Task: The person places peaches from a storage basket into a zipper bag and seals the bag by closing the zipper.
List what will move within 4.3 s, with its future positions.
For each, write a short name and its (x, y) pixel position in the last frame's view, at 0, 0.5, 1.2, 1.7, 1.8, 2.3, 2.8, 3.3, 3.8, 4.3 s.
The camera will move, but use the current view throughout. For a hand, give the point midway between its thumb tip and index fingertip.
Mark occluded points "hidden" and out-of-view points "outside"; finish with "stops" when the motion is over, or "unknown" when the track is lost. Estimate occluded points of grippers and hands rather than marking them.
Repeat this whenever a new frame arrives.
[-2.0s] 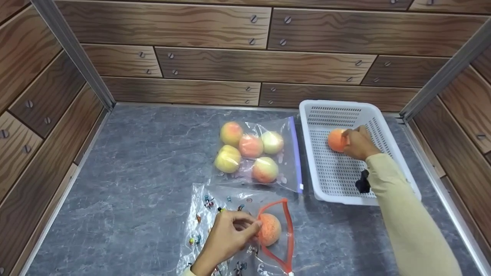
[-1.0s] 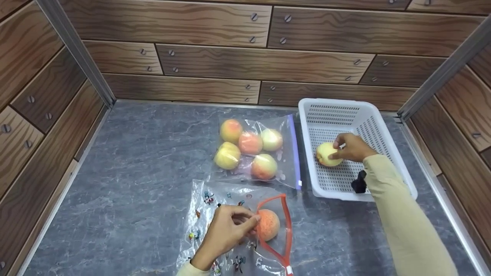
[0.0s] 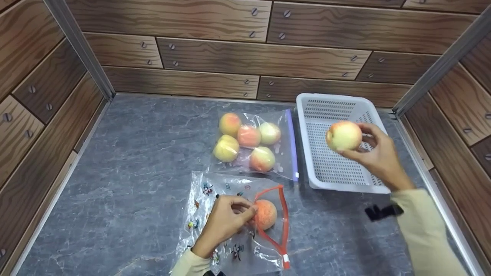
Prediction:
yellow-red peach: (344, 136) (308, 186) (280, 227) (280, 227) (280, 227) (280, 227) (280, 227) (280, 227) (275, 233) (273, 242)
cartoon-printed clear bag with red zipper: (233, 221) (233, 221) (231, 221) (230, 219) (230, 219) (230, 220) (230, 219) (230, 219) (233, 219) (248, 215)
right hand: (348, 143) (317, 191) (296, 214) (296, 213) (296, 212) (291, 220) (291, 214) (288, 210) (289, 206) (294, 195)

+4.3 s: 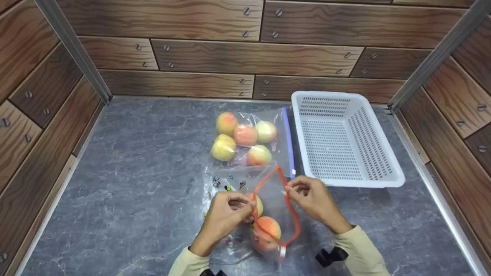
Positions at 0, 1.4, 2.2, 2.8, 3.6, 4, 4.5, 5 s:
yellow-red peach: (265, 233) (268, 256) outside outside outside outside (302, 270) (312, 267)
yellow-red peach: (254, 207) (254, 214) (265, 219) (261, 236) (250, 235) (245, 230) (241, 241) (243, 240)
cartoon-printed clear bag with red zipper: (245, 212) (263, 207) (274, 199) (271, 198) (268, 199) (268, 200) (265, 204) (263, 205)
left hand: (262, 207) (250, 192) (246, 184) (254, 184) (233, 161) (236, 162) (221, 174) (220, 178)

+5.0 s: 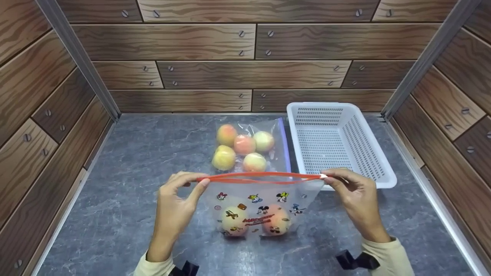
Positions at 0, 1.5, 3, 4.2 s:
cartoon-printed clear bag with red zipper: (259, 205) (248, 200) (265, 206) (258, 206)
left hand: (219, 180) (313, 185) (251, 180) (225, 176)
right hand: (328, 179) (331, 181) (342, 179) (286, 178)

